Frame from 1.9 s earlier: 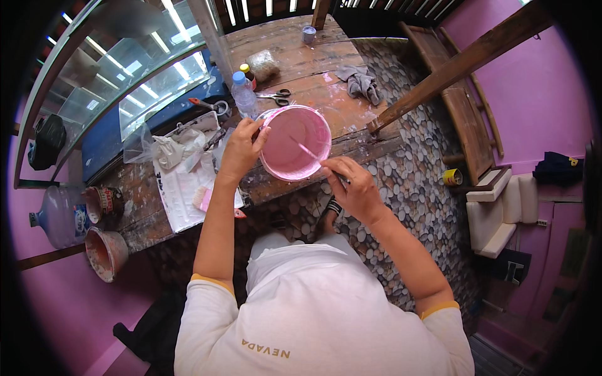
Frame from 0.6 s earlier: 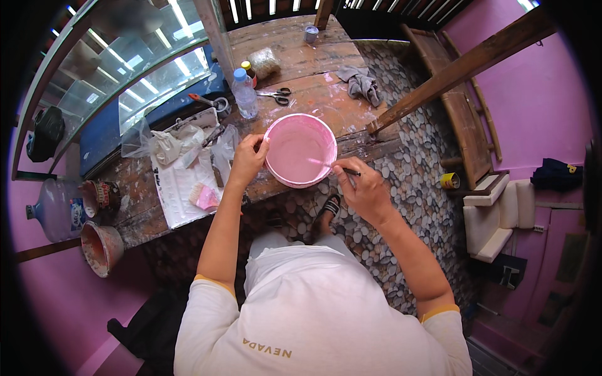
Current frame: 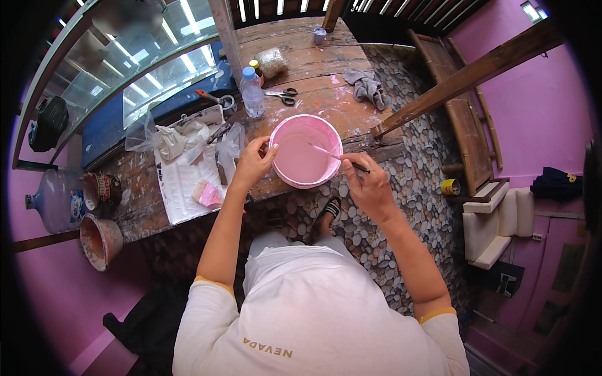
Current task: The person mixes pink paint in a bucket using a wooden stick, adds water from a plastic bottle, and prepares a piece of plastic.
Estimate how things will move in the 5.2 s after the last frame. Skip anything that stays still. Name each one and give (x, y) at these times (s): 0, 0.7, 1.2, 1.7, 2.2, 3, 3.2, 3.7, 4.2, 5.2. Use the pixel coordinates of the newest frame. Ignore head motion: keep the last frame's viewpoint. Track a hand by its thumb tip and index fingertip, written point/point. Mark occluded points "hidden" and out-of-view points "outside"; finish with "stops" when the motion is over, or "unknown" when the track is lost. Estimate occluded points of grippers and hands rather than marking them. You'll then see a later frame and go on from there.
thin paint-coated stirring stick: (338, 157) (342, 166) (352, 150) (350, 143) (355, 138) (348, 149) (344, 148) stops
paint-stained orange bucket: (100, 242) (100, 242) (100, 242) (101, 240) (98, 244) (141, 180) (168, 149) (232, 114) (253, 106) (165, 152)
left hand: (277, 147)/(272, 140) (247, 157)/(250, 155) (114, 243)/(128, 239) (113, 244)/(114, 237) (107, 267)/(109, 261) (103, 188)/(110, 187) (119, 152)/(123, 156) (175, 97)/(172, 105) (199, 83)/(191, 88) (121, 177)/(124, 180)
right hand: (345, 166)/(346, 162) (354, 163)/(354, 163) (372, 143)/(368, 145) (366, 134)/(365, 136) (368, 128)/(366, 129) (358, 140)/(356, 142) (354, 142)/(352, 142) (350, 144)/(349, 143) stops

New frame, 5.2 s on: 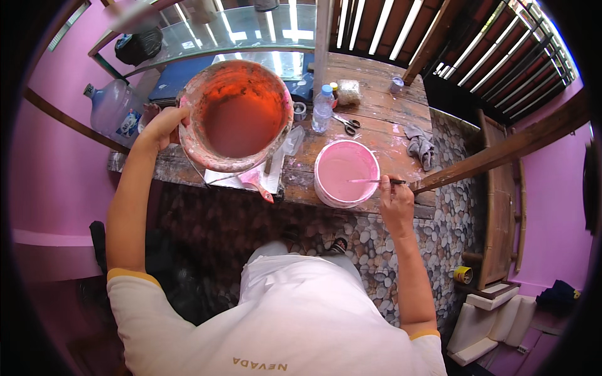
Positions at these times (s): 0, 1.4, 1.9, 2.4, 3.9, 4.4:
white bucket of pink paint: (346, 174) (346, 174) (346, 174) (347, 175) (359, 187) (340, 175)
thin paint-coated stirring stick: (377, 181) (368, 177) (366, 181) (377, 187) (376, 209) (361, 173)
paint-stained orange bucket: (236, 116) (158, 161) stops
left hand: (189, 116)/(190, 120) (157, 183)/(163, 181) (188, 193)/(195, 196) (326, 162)/(324, 158) (338, 170)/(341, 159) (315, 167)/(316, 158)
right hand: (384, 178)/(384, 180) (380, 174)/(379, 177) (377, 178)/(379, 179) (383, 190)/(385, 191) (384, 207)/(386, 209) (366, 174)/(368, 178)

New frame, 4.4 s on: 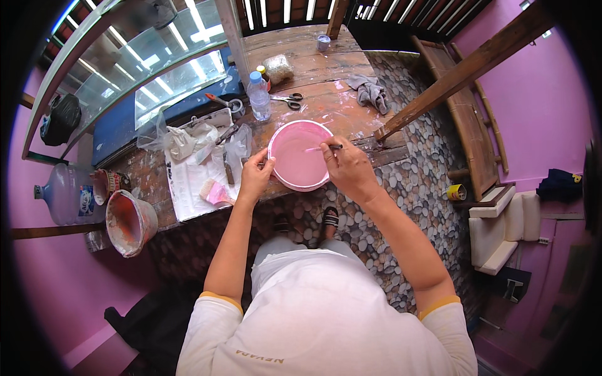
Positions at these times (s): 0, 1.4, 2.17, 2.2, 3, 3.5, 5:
white bucket of pink paint: (302, 155) (305, 155) (307, 160) (308, 160) (311, 162) stops
thin paint-coated stirring stick: (323, 148) (329, 149) (341, 187) (337, 186) (353, 181) (340, 181) (346, 181)
left hand: (274, 158)/(271, 149) (280, 158)/(276, 148) (293, 165)/(287, 148) (294, 166)/(289, 149) (293, 166)/(289, 150) (286, 163)/(284, 147) (291, 158)/(287, 143)
right hand: (328, 147)/(331, 149) (332, 152)/(333, 149) (356, 184)/(353, 181) (356, 184)/(354, 181) (354, 186)/(354, 181) (345, 186)/(344, 180) (354, 188)/(353, 183)

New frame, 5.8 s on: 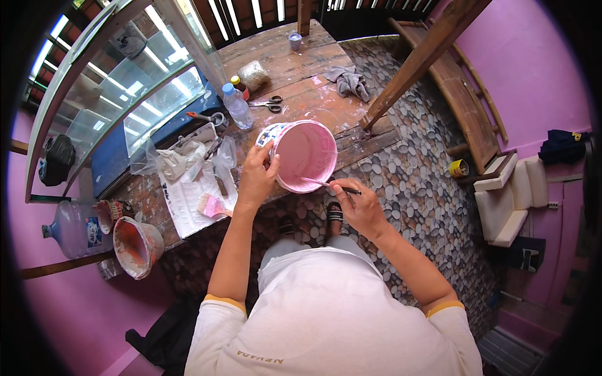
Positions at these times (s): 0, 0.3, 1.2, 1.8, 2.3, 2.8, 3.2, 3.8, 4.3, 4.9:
white bucket of pink paint: (300, 156) (301, 156) (303, 156) (300, 156) (300, 157) (298, 155) (289, 155) (288, 155) (288, 154) (296, 155)
thin paint-coated stirring stick: (329, 185) (331, 184) (336, 172) (329, 179) (333, 157) (316, 172) (319, 173) (320, 168) (313, 180) (328, 163)
left hand: (279, 158)/(274, 143) (279, 157)/(274, 141) (284, 152)/(276, 133) (277, 148)/(275, 135) (278, 145)/(277, 134) (273, 144)/(273, 132) (261, 146)/(259, 134) unknown
right hand: (339, 187)/(337, 181) (339, 185)/(339, 181) (346, 172)/(344, 170) (338, 178)/(338, 173) (339, 167)/(341, 162) (326, 181)/(326, 174) (326, 181)/(326, 174) (327, 182)/(326, 175) (322, 185)/(322, 179) (335, 164)/(337, 163)

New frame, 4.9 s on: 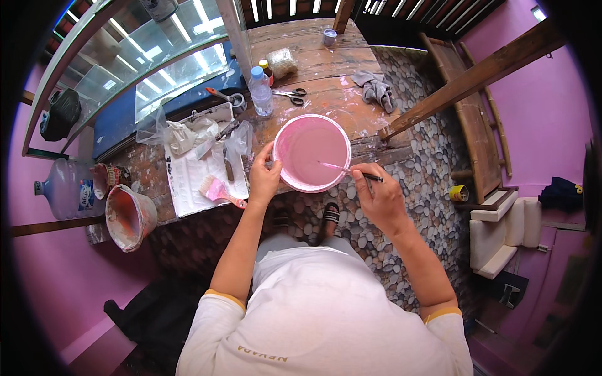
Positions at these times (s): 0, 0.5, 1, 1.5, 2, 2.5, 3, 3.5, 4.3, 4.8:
white bucket of pink paint: (311, 153) (326, 154) (319, 153) (315, 151) (312, 154) stops
thin paint-coated stirring stick: (349, 171) (361, 162) (354, 161) (353, 161) (340, 174) (334, 186) (342, 167) (343, 162) (334, 178) (338, 187)
left hand: (278, 162)/(273, 144) (292, 158)/(288, 140) (285, 158)/(279, 140) (282, 159)/(276, 140) (282, 163)/(275, 145) (284, 165)/(277, 148) (284, 163)/(276, 145) (285, 163)/(276, 144) (286, 162)/(276, 144) (288, 161)/(280, 150)
right hand: (357, 173)/(358, 172) (371, 166)/(371, 167) (364, 165)/(364, 164) (364, 167)/(364, 162) (347, 182)/(346, 175) (347, 189)/(346, 184) (346, 179)/(347, 173) (347, 173)/(347, 167) (347, 182)/(345, 177) (354, 190)/(352, 184)

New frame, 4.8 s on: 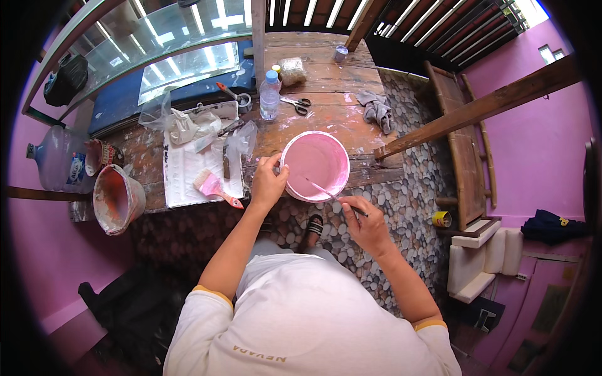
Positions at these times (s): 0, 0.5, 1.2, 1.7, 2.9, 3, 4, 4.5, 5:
white bucket of pink paint: (314, 166) (312, 163) (312, 164) (311, 164) (313, 167) (311, 167) (301, 161) stops
thin paint-coated stirring stick: (336, 197) (346, 190) (340, 187) (333, 194) (325, 206) (317, 208) (309, 194) (318, 186) (308, 194)
left hand: (288, 166)/(282, 155) (288, 165)/(285, 149) (287, 167)/(283, 151) (286, 166)/(282, 150) (288, 171)/(283, 154) (287, 171)/(282, 154) (272, 165)/(266, 149) stops
right hand: (350, 202)/(348, 196) (349, 200)/(351, 194) (341, 206)/(341, 197) (338, 209)/(338, 200) (331, 215)/(332, 208) (327, 216)/(328, 209) (317, 208)/(316, 200) (322, 203)/(320, 194) (317, 205)/(316, 195)

